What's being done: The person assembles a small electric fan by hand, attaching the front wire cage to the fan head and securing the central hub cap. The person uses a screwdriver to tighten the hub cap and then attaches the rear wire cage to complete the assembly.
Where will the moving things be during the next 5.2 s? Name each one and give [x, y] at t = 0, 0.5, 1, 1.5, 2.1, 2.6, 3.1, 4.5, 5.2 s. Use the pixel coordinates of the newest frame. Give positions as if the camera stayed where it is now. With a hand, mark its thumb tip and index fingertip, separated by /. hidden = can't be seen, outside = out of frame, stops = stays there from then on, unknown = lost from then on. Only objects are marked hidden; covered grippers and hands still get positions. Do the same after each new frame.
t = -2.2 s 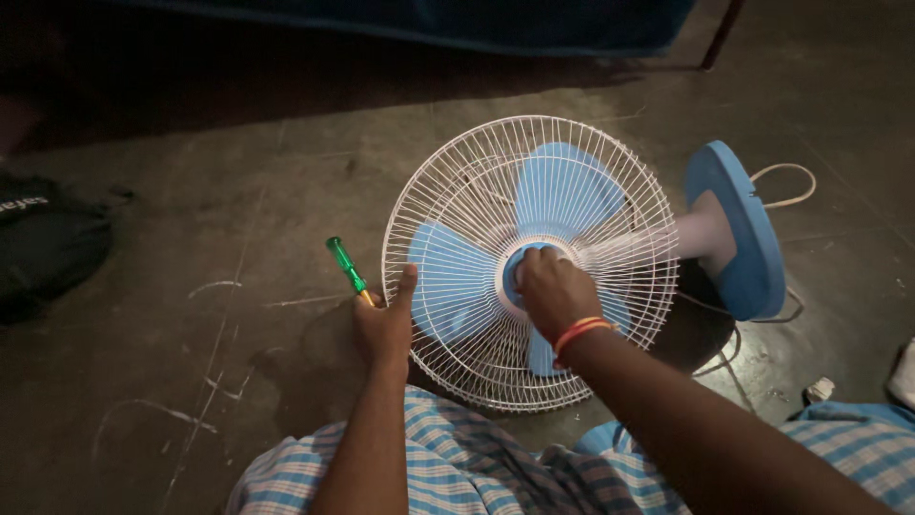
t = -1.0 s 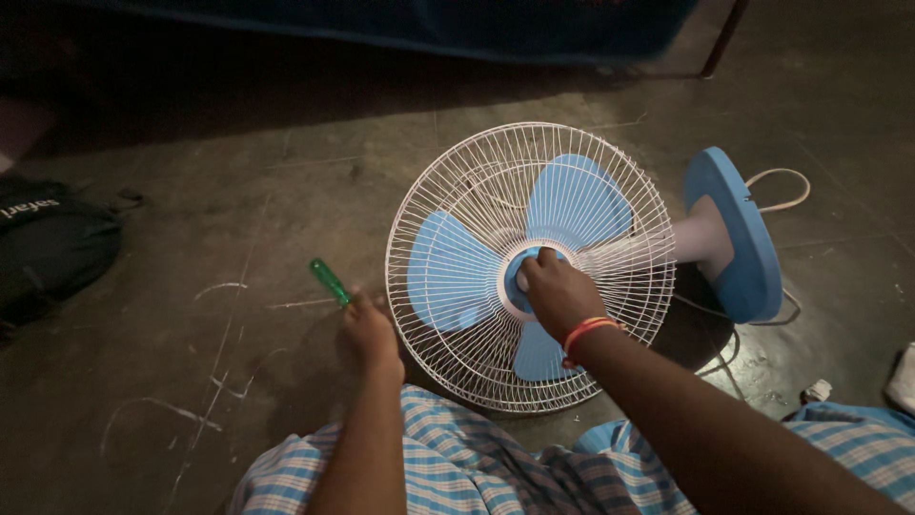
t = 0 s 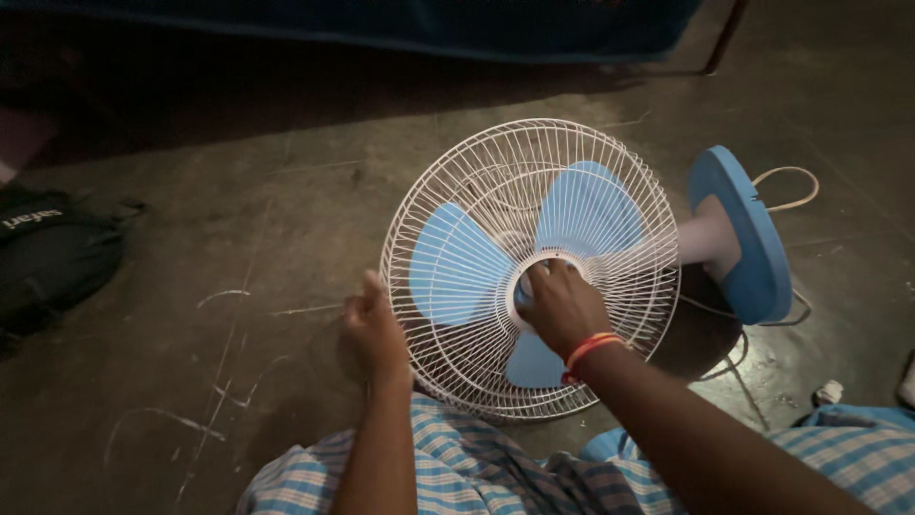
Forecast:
white front wire cage: [535, 275] [536, 274] [534, 274] [533, 272] [544, 273] [541, 294] [533, 297] [437, 300] [397, 309]
left hand: [366, 274]/[378, 291] [401, 277]/[408, 279] [428, 297]/[424, 292] [418, 299]/[424, 295] [421, 299]/[424, 297] [421, 296]/[423, 297] [421, 282]/[411, 289] [350, 298]/[321, 309] [553, 337]/[504, 299]
right hand: [522, 295]/[535, 277] [531, 299]/[526, 280] [527, 288]/[529, 282] [537, 295]/[535, 286] [547, 292]/[545, 293] [537, 286]/[549, 297] [628, 287]/[642, 298] [570, 302]/[563, 279] [562, 300]/[570, 269]

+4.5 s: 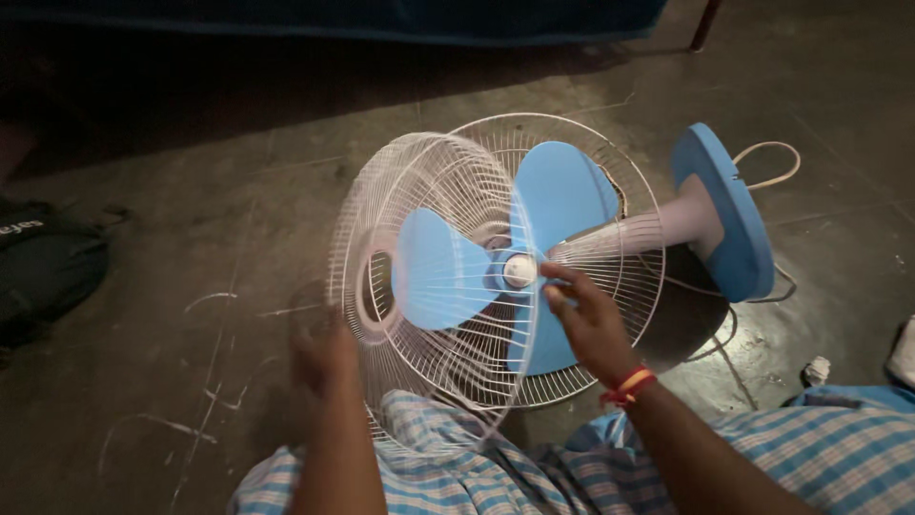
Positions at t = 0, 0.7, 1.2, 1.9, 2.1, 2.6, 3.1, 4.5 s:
white front wire cage: [422, 293] [373, 305] stops
left hand: [331, 296]/[303, 307] [526, 331]/[474, 293] [519, 309]/[489, 269] [482, 278]/[494, 266] [482, 284]/[491, 271] [493, 300]/[480, 273] [508, 316]/[482, 274] [524, 334]/[519, 333]
right hand: [550, 292]/[544, 268] [542, 290]/[551, 257] [517, 283]/[518, 270] [501, 296]/[498, 289] [519, 269]/[523, 262] [507, 290]/[514, 275] [507, 283]/[512, 277] [502, 274]/[510, 269]

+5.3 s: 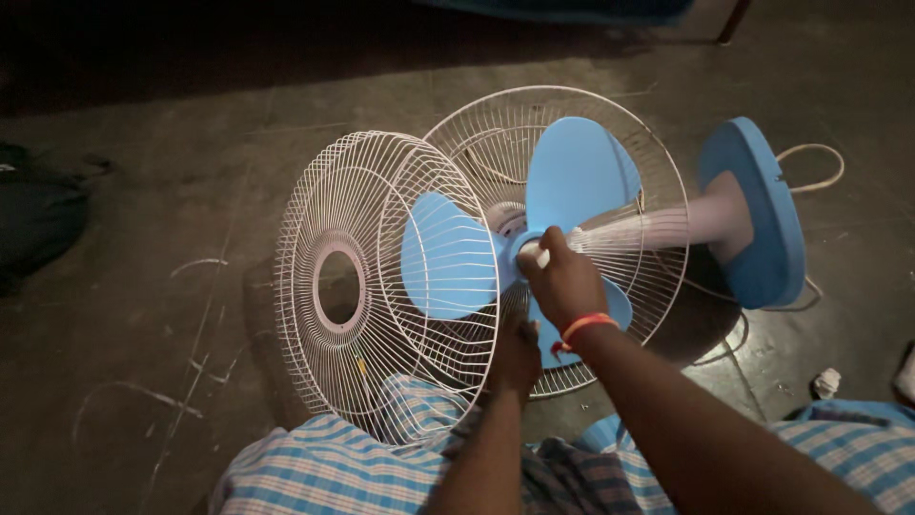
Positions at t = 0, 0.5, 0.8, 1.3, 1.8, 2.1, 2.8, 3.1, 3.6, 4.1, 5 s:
left hand: [535, 324]/[528, 322] [535, 331]/[532, 319] [526, 331]/[529, 319] [533, 326]/[529, 325] [530, 323]/[525, 322] [533, 325]/[528, 324] [534, 325]/[528, 321] [534, 325]/[527, 321] [529, 324]/[524, 328] [533, 324]/[526, 317] [568, 313]/[540, 285]
right hand: [521, 256]/[542, 250] [521, 259]/[545, 253] [520, 258]/[543, 255] [523, 262]/[546, 260] [518, 263]/[543, 253] [519, 268]/[540, 257] [524, 269]/[537, 261] [520, 272]/[530, 265] [524, 268]/[536, 259] [524, 265]/[536, 262] [651, 249]/[692, 242]

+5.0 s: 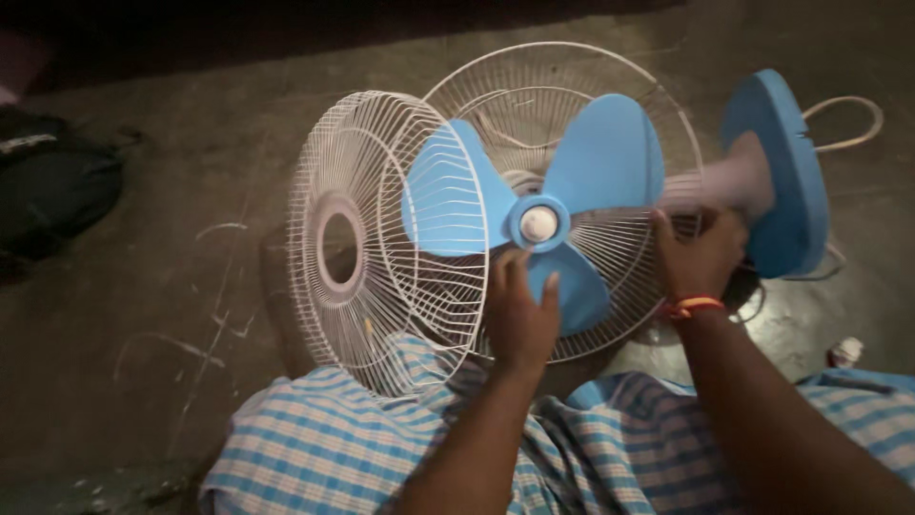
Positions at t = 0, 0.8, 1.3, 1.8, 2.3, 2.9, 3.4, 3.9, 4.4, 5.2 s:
white hub cap: [539, 223] hidden hidden hidden [558, 214] [555, 216] stops
left hand: [557, 274]/[530, 245] [558, 224]/[558, 223] [561, 231]/[562, 228] [559, 234]/[562, 224] [562, 225]/[561, 218] [548, 231]/[547, 237] [556, 235]/[545, 240] [560, 228]/[546, 234] [563, 223]/[549, 235] [560, 223]/[552, 225]
right hand: [654, 211]/[698, 204] [633, 225]/[722, 202] [617, 236]/[703, 220] [609, 262]/[681, 247] [607, 262]/[678, 247] [611, 259]/[683, 248] stops

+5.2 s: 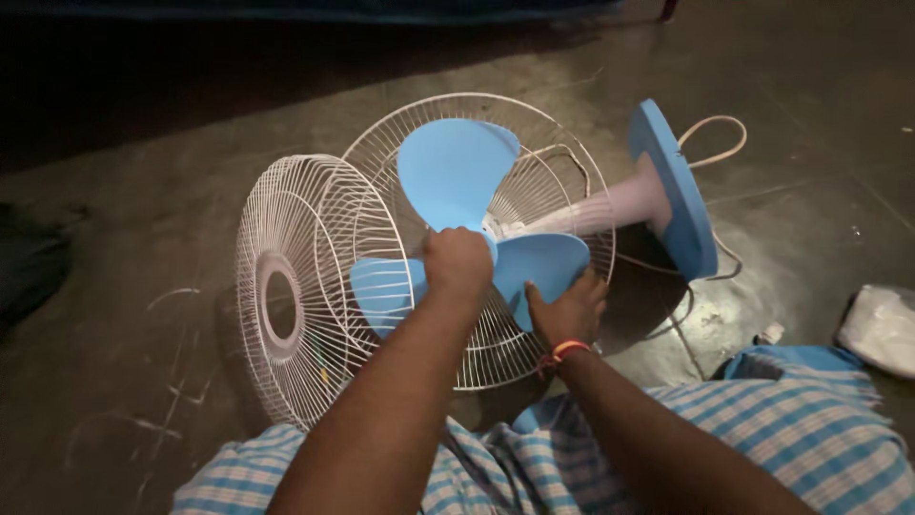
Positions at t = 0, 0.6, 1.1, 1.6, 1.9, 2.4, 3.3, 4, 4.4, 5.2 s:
green-handled screwdriver: [323, 372] [323, 372] [323, 372] [323, 372] [323, 372] [323, 372] [323, 372] [370, 331] [402, 304] [540, 258]
white front wire cage: [323, 298] [323, 298] [323, 298] [323, 298] [322, 304] [303, 292] [174, 292] [131, 276] [220, 280] [272, 314]
left hand: [480, 257]/[475, 259] [476, 256]/[475, 265] [530, 273]/[514, 306] [185, 324]/[214, 332] [234, 329]/[254, 349] [261, 295]/[227, 299] [253, 307]/[211, 261] [229, 308]/[176, 264] [299, 309]/[247, 257] [380, 329]/[348, 316]
right hand: [531, 289]/[596, 268] [530, 289]/[594, 270] [528, 284]/[596, 272] [449, 296]/[488, 236] [421, 327]/[444, 261] [409, 334]/[410, 318] [357, 387]/[343, 379] [293, 370]/[296, 356] [401, 278]/[397, 268] [544, 263]/[530, 254]

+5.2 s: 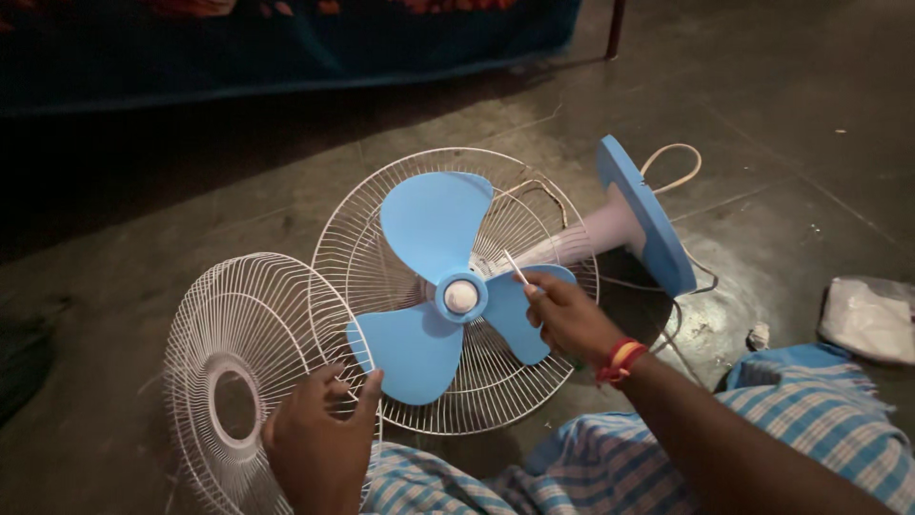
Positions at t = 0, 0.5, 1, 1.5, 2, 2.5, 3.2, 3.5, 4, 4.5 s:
green-handled screwdriver: [532, 290] [517, 291] [494, 281] [462, 284] [455, 280] [432, 289] [422, 293] [420, 282] [422, 286] [434, 266]
white front wire cage: [269, 389] [241, 387] stops
blue three-blade fan propeller: [460, 296] [462, 295] [457, 297] [453, 304] [458, 313] [435, 309] [435, 309] [435, 309] [435, 309] [446, 308]
left hand: [381, 385]/[347, 377] [476, 318]/[436, 288] [454, 313]/[428, 291] [455, 326]/[427, 304] [456, 332]/[433, 304] [450, 302]/[440, 271] [445, 292]/[442, 276] [438, 290]/[427, 264] [441, 292]/[432, 264] [444, 297]/[433, 272]
right hand: [536, 295]/[521, 287] [516, 309]/[515, 285] [511, 301]/[514, 275] [489, 307]/[488, 290] [470, 298]/[474, 270] [444, 298]/[438, 273] [441, 308]/[424, 272] [448, 298]/[433, 279] [434, 302]/[431, 278] [463, 265]/[468, 236]

